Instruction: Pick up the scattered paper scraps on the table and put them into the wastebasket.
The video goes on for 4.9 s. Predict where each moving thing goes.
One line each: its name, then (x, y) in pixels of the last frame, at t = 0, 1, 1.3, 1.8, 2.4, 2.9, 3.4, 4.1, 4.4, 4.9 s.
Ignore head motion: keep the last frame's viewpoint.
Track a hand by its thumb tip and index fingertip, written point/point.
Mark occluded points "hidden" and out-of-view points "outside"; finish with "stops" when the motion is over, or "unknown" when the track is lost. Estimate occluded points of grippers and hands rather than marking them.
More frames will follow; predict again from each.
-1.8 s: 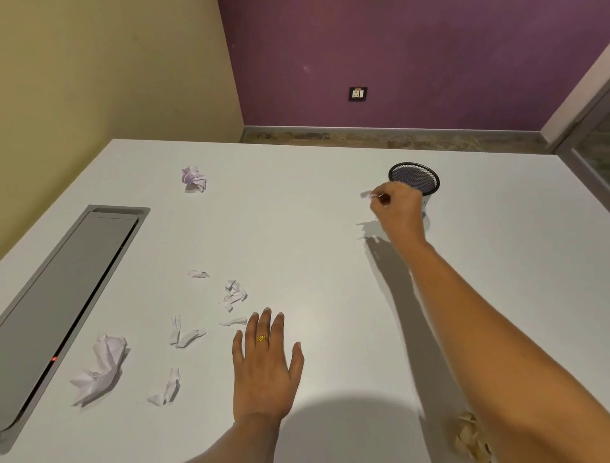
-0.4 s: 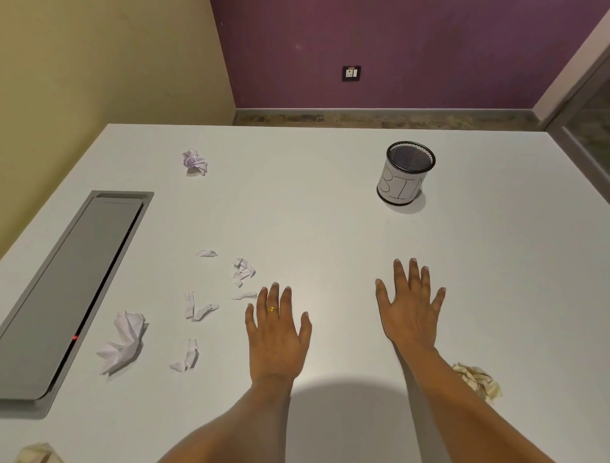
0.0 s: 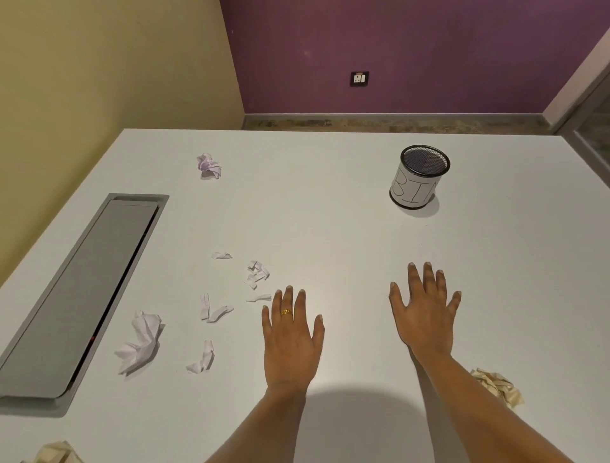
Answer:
crumpled white paper scrap: (256, 273) (262, 285) (266, 287) (381, 181) hidden hidden hidden hidden hidden hidden
thin white paper scrap: (258, 298) (258, 298) (258, 298) (258, 298) (258, 298) (258, 298) (258, 298) (285, 280) (297, 272) (279, 281)
left hand: (316, 315)/(300, 292) (257, 292)/(262, 303) (260, 284)/(269, 291) (386, 177)/(382, 176) (427, 142)/(421, 140) (307, 224)/(304, 216) (257, 259)/(236, 243) (266, 288)/(275, 280) (280, 271)/(287, 271) (264, 281)/(270, 280)

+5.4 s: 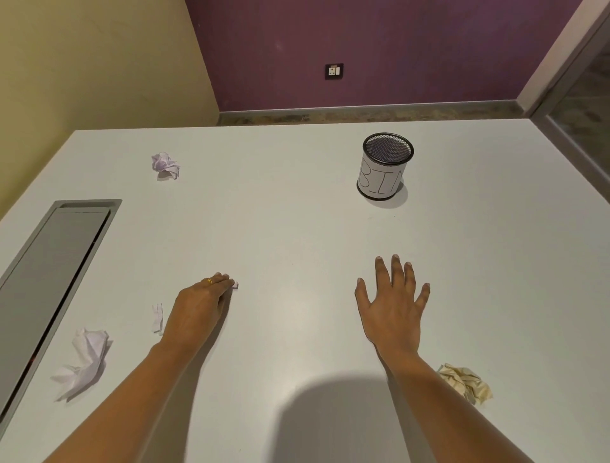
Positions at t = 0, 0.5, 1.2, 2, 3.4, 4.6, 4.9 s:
thin white paper scrap: (234, 285) (247, 263) hidden hidden hidden hidden hidden
left hand: (219, 301)/(228, 291) (236, 264)/(243, 261) (380, 137)/(391, 147) (320, 203)/(331, 194) (169, 324)/(182, 327) (381, 151)/(391, 153) (379, 153)/(384, 160)

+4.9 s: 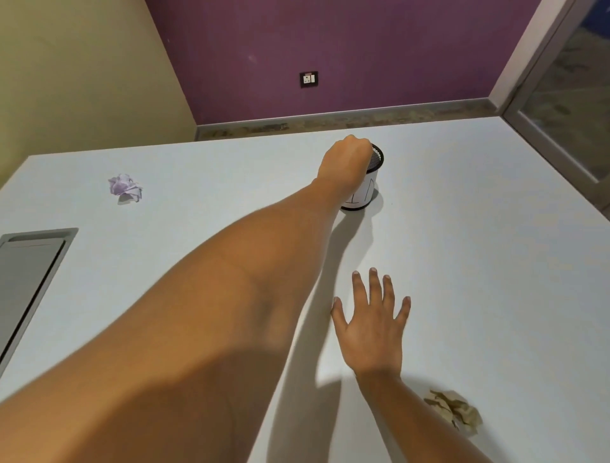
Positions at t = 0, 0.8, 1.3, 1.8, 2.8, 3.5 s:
left hand: (348, 163)/(353, 170) (195, 394)/(180, 359) outside/(99, 440) (138, 426)/(153, 407) (333, 159)/(345, 162) (346, 164)/(349, 162)

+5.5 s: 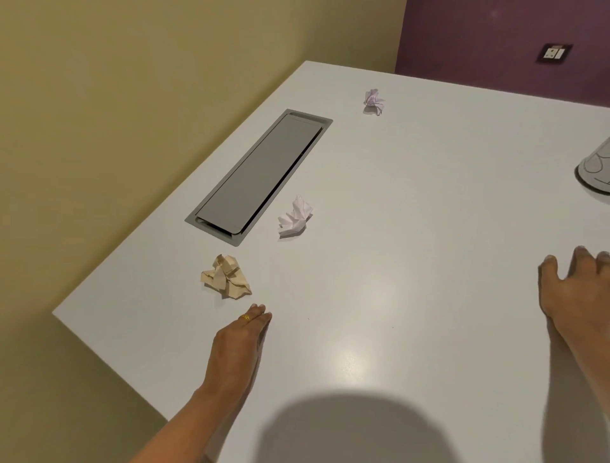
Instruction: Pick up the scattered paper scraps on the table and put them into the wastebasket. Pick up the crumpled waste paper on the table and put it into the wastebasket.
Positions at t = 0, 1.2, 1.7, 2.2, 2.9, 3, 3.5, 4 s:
left hand: (258, 332)/(263, 315) (537, 151)/(561, 147) outside outside (458, 152)/(453, 143) (425, 156)/(418, 147) (373, 167)/(363, 153) (376, 161)/(364, 145)
right hand: (549, 257)/(581, 257) (549, 261)/(582, 251) (550, 259)/(582, 248) (547, 259)/(583, 247) (559, 259)/(577, 259) (558, 258)/(579, 257) (549, 262)/(582, 252) (436, 177)/(447, 157)

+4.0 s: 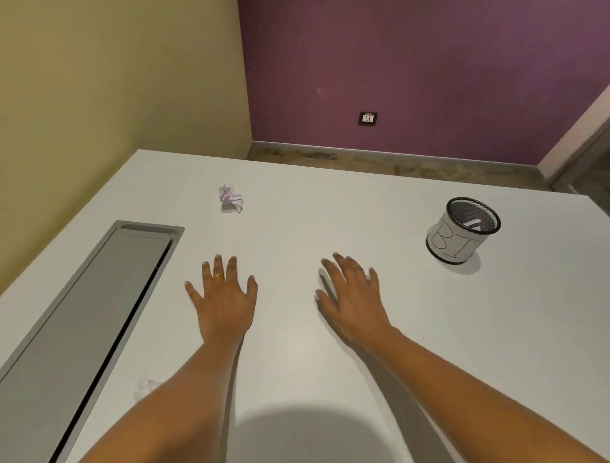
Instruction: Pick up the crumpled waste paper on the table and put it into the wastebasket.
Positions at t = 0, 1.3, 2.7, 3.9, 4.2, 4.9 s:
crumpled lilac-white paper ball: (231, 198) (262, 223) hidden hidden hidden hidden
left hand: (248, 277)/(230, 256) (249, 276)/(230, 256) (249, 279)/(231, 260) outside/(321, 419) outside/(318, 447) outside/(329, 432)
right hand: (319, 289)/(323, 260) (280, 244)/(278, 251) (447, 211)/(461, 217) outside/(567, 459) outside outside

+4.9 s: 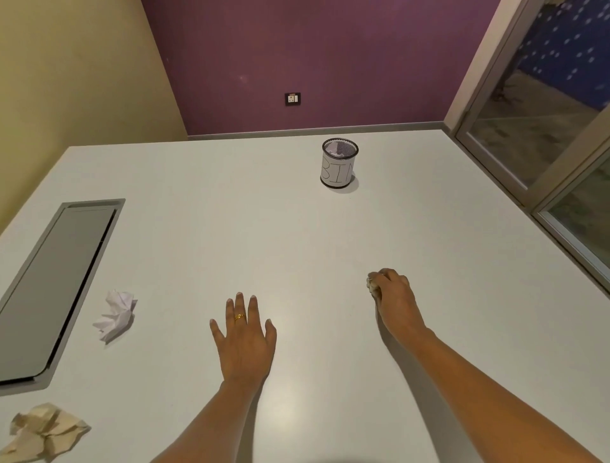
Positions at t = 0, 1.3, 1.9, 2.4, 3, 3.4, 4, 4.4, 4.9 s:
crumpled beige paper ball: (374, 284) (331, 149) (331, 151) stops
crumpled tan paper: (44, 433) (44, 433) (44, 433) (44, 433) (44, 433) (44, 433) (44, 433) (60, 421) (131, 361)
left hand: (265, 320)/(250, 295) (281, 272)/(273, 262) (280, 274)/(273, 261) (280, 270)/(271, 260) (280, 269)/(271, 251) (274, 280)/(264, 261) (136, 363)/(100, 345) (87, 429)/(64, 414) (127, 377)/(130, 360)
right hand: (372, 282)/(370, 292) (342, 149)/(337, 146) (338, 153)/(340, 148) (343, 148)/(338, 148) (351, 263)/(360, 247) stops

